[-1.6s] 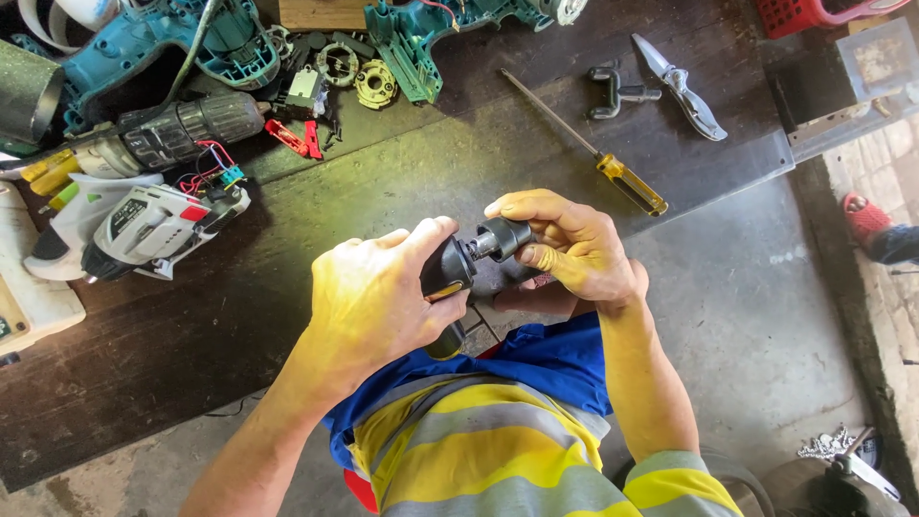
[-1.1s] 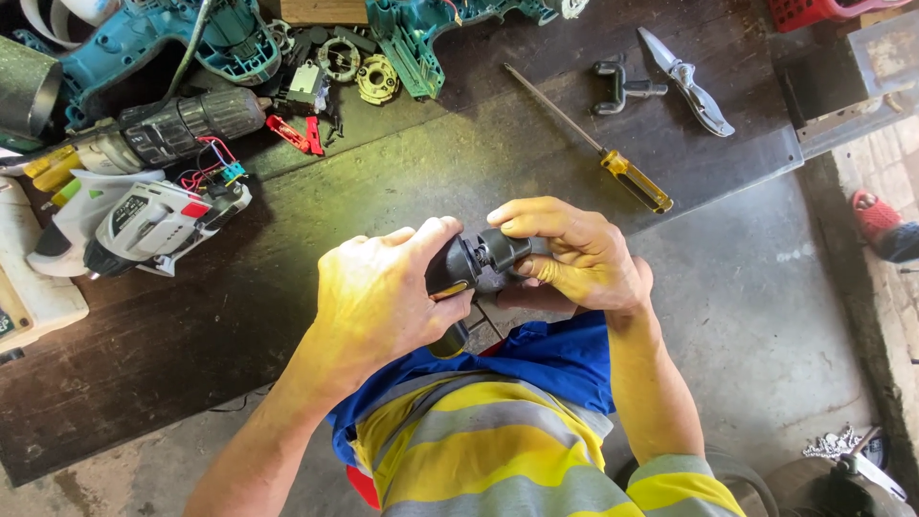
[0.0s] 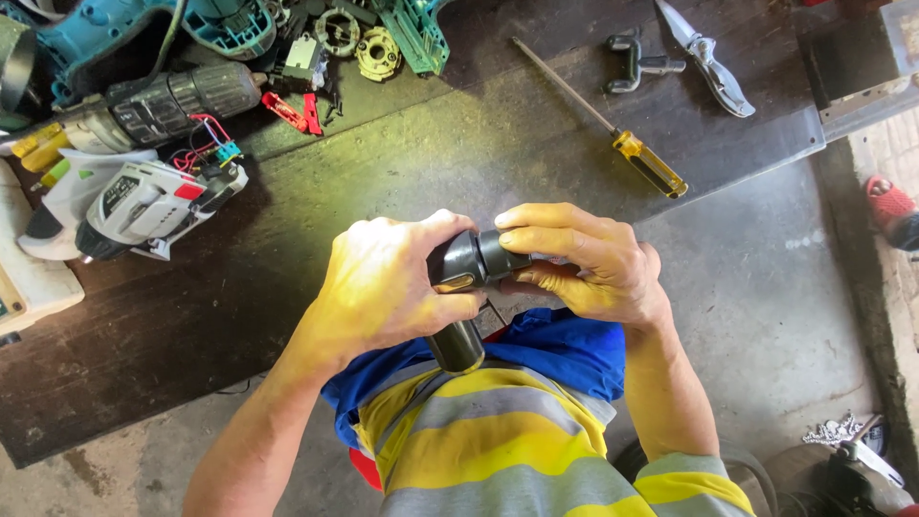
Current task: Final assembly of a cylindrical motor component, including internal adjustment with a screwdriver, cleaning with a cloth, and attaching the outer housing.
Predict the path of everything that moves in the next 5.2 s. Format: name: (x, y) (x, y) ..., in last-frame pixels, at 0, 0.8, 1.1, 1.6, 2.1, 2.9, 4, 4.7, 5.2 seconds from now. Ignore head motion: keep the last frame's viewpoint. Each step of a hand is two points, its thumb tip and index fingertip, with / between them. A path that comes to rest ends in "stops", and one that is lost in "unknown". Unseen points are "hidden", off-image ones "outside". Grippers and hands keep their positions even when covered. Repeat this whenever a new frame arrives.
black massage gun body: (455, 273) (448, 286) (452, 285) (453, 291) (451, 301) (458, 307) (483, 318) (481, 330) (486, 332)
black stepped nose cap: (503, 253) (501, 263) (504, 266) (505, 272) (505, 282) (510, 295) (522, 302) (530, 316) (526, 317)
left hand: (482, 305)/(469, 229) (478, 321)/(476, 254) (479, 320)/(483, 258) (483, 326)/(485, 264) (481, 341)/(484, 291) (484, 344)/(489, 298) (510, 342)/(493, 274) (512, 360)/(501, 296) (513, 355)/(494, 292)
right hand: (517, 278)/(508, 244) (509, 287)/(504, 248) (508, 288)/(508, 259) (506, 291)/(499, 256) (516, 331)/(514, 267) (508, 318)/(509, 289) (518, 285)/(530, 286) (533, 352)/(532, 291) (528, 309)/(544, 307)

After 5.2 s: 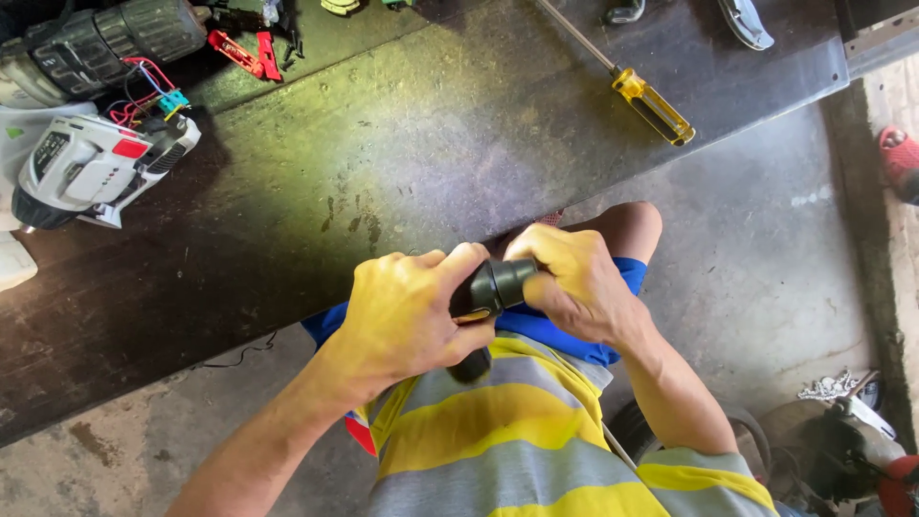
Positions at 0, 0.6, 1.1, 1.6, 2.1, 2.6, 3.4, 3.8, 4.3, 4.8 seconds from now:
black massage gun body: (472, 299) (486, 309) (478, 303) (476, 296) (501, 325) (486, 335) (481, 319) stops
black stepped nose cap: (514, 281) (533, 291) (524, 283) (522, 274) (561, 310) (543, 324) (518, 305) hidden hidden hidden
left hand: (502, 323)/(480, 256) (522, 345)/(501, 270) (514, 334)/(495, 262) (512, 320)/(494, 255) (531, 336)/(522, 306) (516, 369)/(509, 324) (514, 346)/(496, 320) (522, 344)/(483, 317) (513, 335)/(470, 306) (524, 343)/(485, 315)
right hand: (516, 273)/(535, 271) (522, 325)/(515, 255) (511, 312)/(515, 256) (498, 298)/(522, 268) (529, 306)/(554, 301) (515, 361)/(533, 302) (516, 297)/(507, 279) (510, 273)/(520, 275) (508, 277)/(515, 272) (504, 274)/(524, 275)

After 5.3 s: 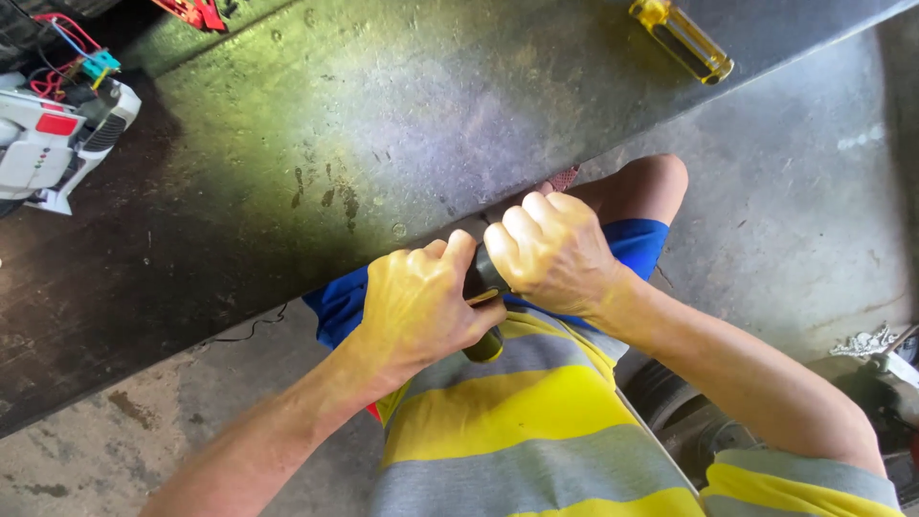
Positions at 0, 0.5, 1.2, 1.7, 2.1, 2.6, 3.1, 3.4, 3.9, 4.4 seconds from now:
black massage gun body: (481, 292) (478, 293) (480, 291) (458, 300) (476, 319) (401, 313) (466, 328) (519, 300) (549, 225) (563, 249)
black stepped nose cap: (491, 267) hidden hidden (500, 282) (536, 302) (427, 292) (470, 304) (530, 273) (580, 211) (595, 233)
left hand: (503, 299)/(457, 267) (514, 323)/(475, 283) (513, 312)/(470, 270) (493, 319)/(479, 274) (497, 351)/(509, 314) (456, 326)/(417, 276) (493, 328)/(464, 292) (543, 301)/(519, 271) (586, 235)/(547, 209) (586, 264)/(553, 234)
right hand: (501, 238)/(513, 243) (499, 248)/(504, 238) (503, 242)/(521, 248) (540, 269)/(496, 245) (492, 331)/(476, 286) (499, 337)/(495, 257) (692, 52)/(692, 50) (711, 30)/(705, 31) (657, 182)/(646, 157) (627, 197)/(627, 182)

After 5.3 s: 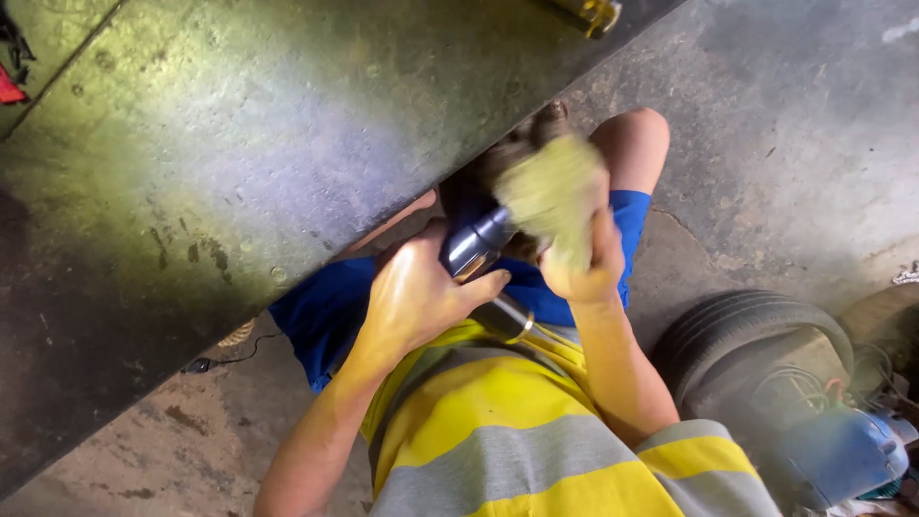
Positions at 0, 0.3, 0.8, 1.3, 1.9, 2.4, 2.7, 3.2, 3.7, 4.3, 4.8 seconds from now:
black massage gun body: (465, 256) (487, 280) (481, 307) (476, 288) (472, 311) (454, 261) (439, 244) (468, 242) (445, 285) (466, 281) (474, 271)
black stepped nose cap: (492, 227) (496, 227) (503, 227) (511, 226) (428, 263) (424, 266) (421, 268) (417, 271) (390, 251) (442, 219) (477, 195)
dirty cleaning cloth: (546, 187) (492, 196) (513, 204) (580, 172) (629, 122) (685, 35) (504, 222) (521, 202) (654, 93) hidden hidden
left hand: (506, 281)/(460, 255) (515, 298)/(475, 243) (493, 292)/(502, 247) (455, 280)/(499, 265) (464, 338)/(484, 283) (442, 282)/(475, 243) (462, 262)/(471, 235) (497, 252)/(484, 234) (444, 283)/(448, 266) (437, 233)/(477, 254) (453, 220)/(491, 231)
right hand: (556, 225)/(546, 176) (476, 229)/(490, 205) (494, 283)/(500, 242) (564, 202)/(568, 184) (701, 75)/(705, 64) (739, 4)/outside (500, 266)/(533, 240) (508, 256)/(518, 263) (694, 58)/(668, 21) (516, 323)/(508, 237) (480, 299)/(502, 242)

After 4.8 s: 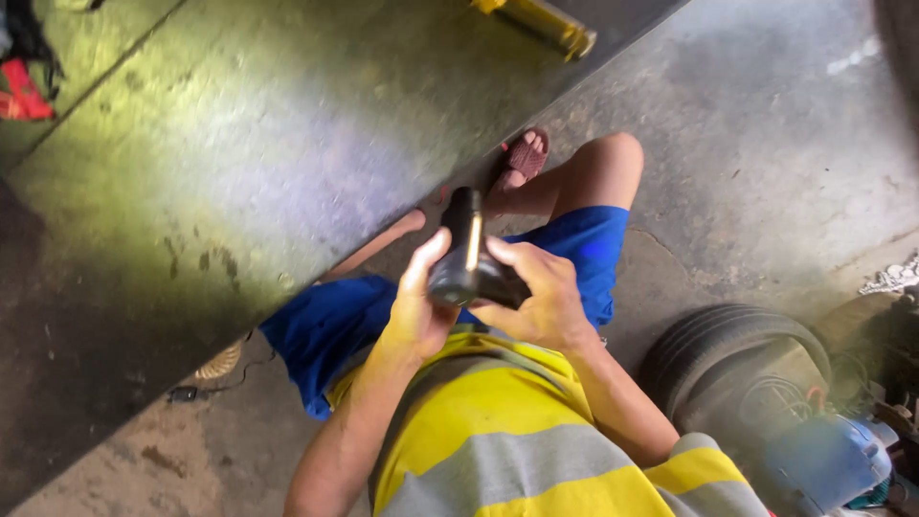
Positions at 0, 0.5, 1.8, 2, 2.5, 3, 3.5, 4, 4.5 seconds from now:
black massage gun body: (464, 273) (443, 210) (434, 235) (461, 255) (647, 283) (577, 288) (511, 314) (522, 329) (517, 344)
black stepped nose cap: (465, 203) hidden hidden (419, 225) (580, 237) (501, 291) (448, 338) (446, 351) (442, 363)
black fork-shaped massage head: outside outside outside outside outside (412, 144) (373, 372) (367, 382) (383, 387)
left hand: (444, 226)/(479, 237) (399, 203)/(437, 174) (392, 224)/(440, 199) (420, 232)/(465, 216) outside unknown

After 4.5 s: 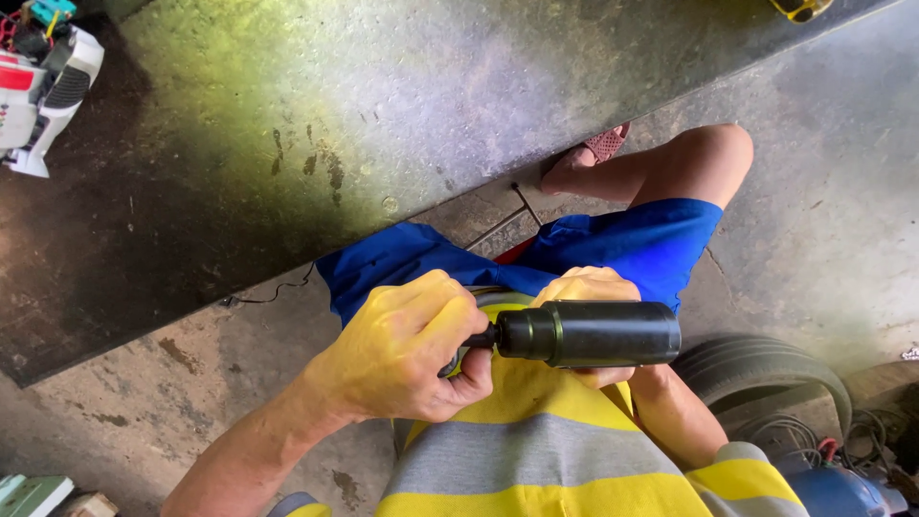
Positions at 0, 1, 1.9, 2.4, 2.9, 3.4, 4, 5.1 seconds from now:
black massage gun body: (615, 333) (583, 291) (495, 293) (507, 285) (531, 292) (529, 292) (542, 293) (528, 322)
black stepped nose cap: (526, 333) (488, 295) (407, 296) (403, 279) (427, 292) (429, 291) (454, 287) (420, 318)
black fork-shaped massage head: (468, 345) (419, 308) (339, 297) (348, 283) (368, 295) (375, 294) (392, 291) (339, 315)
left hand: (470, 339)/(469, 330) (455, 322)/(457, 285) (253, 302)/(353, 250) (57, 408)/(350, 235) (54, 431)/(343, 231) (87, 411)/(326, 216) (107, 402)/(355, 226) (293, 458)/(423, 251)
right hand: (561, 354)/(559, 329) (542, 335)/(535, 292) (491, 344)/(583, 310) (499, 328)/(603, 308) (520, 330)/(639, 309) (514, 328)/(628, 309) (528, 339)/(629, 312) (495, 361)/(493, 321)

